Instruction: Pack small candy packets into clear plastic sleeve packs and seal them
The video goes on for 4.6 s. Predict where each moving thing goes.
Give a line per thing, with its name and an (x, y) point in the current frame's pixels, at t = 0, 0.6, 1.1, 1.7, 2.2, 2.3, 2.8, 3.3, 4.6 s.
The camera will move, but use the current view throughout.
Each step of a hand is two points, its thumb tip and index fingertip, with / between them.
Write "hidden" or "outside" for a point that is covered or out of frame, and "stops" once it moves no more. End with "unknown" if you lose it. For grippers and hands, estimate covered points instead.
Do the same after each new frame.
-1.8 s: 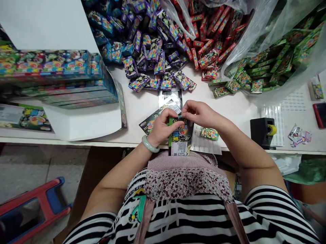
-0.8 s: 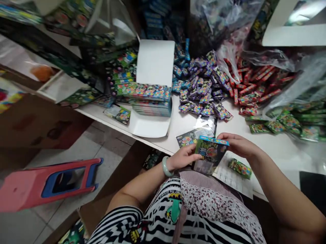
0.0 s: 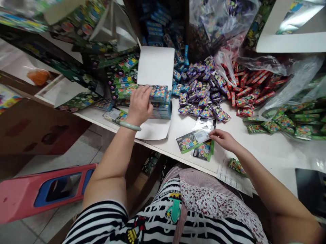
filled printed sleeve pack: (150, 93) (148, 85) stops
black and green printed plastic sleeve: (194, 140) (194, 139) (197, 136) (205, 130) (205, 140) (206, 146) (207, 158) (209, 158) (205, 157)
left hand: (154, 107)/(155, 92) (192, 135)/(191, 136) (189, 131)/(191, 133) (196, 126)/(196, 120) (204, 148)/(203, 144) (204, 143)/(202, 137) (206, 140)/(205, 136) (210, 140)/(208, 138) (208, 141)/(207, 139)
right hand: (209, 137)/(208, 136) (210, 133)/(209, 127) (209, 135)/(209, 132) (215, 131)/(216, 118) (213, 142)/(216, 143) (212, 148)/(214, 149) (222, 148)/(222, 140) (222, 145)/(223, 144) (240, 146)/(238, 143)

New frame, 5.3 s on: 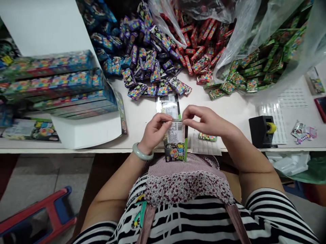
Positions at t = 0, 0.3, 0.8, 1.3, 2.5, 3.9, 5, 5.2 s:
black and green printed plastic sleeve: (176, 141) (173, 140) (174, 140) (161, 130) hidden (171, 124) (172, 124) (169, 122)
green candy packet: hidden hidden hidden (229, 84) (223, 105) (193, 122) (188, 123) hidden
left hand: (170, 123)/(170, 122) (167, 121)/(168, 122) (172, 123)/(167, 119) (146, 110)/(141, 107) unknown
right hand: (185, 120)/(187, 121) (173, 119)/(175, 119) (170, 118)/(172, 115) (229, 85)/(227, 80) (230, 108)/(229, 104) (198, 130)/(187, 118) (188, 133)/(182, 113) (182, 128)/(179, 112)

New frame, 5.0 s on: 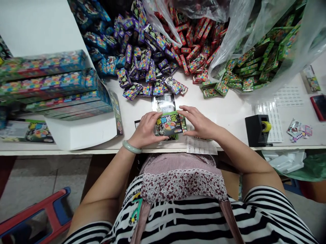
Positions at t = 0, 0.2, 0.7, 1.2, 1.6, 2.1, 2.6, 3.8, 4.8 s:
black and green printed plastic sleeve: (168, 124) (165, 122) (157, 118) (157, 118) (162, 118) (166, 123) (161, 119) (161, 118) (165, 123)
red candy packet: hidden hidden (186, 89) (191, 97) (192, 96) (181, 120) hidden hidden hidden
purple candy packet: (182, 89) (182, 89) (176, 84) (180, 88) (180, 88) (180, 88) (180, 88) (185, 98) (182, 120)
left hand: (168, 137)/(163, 113) (166, 134)/(158, 111) (160, 130)/(151, 108) (160, 130)/(152, 107) (163, 130)/(155, 107) (167, 136)/(161, 112) (163, 131)/(153, 109) (163, 131)/(153, 108) (165, 137)/(161, 112)
right hand: (183, 133)/(177, 113) (177, 129)/(174, 112) (184, 91)/(185, 87) (192, 102)/(195, 92) (189, 106)/(188, 87) (180, 134)/(174, 112) (178, 93)/(183, 82) (185, 104)/(189, 91) (187, 127)/(176, 115)

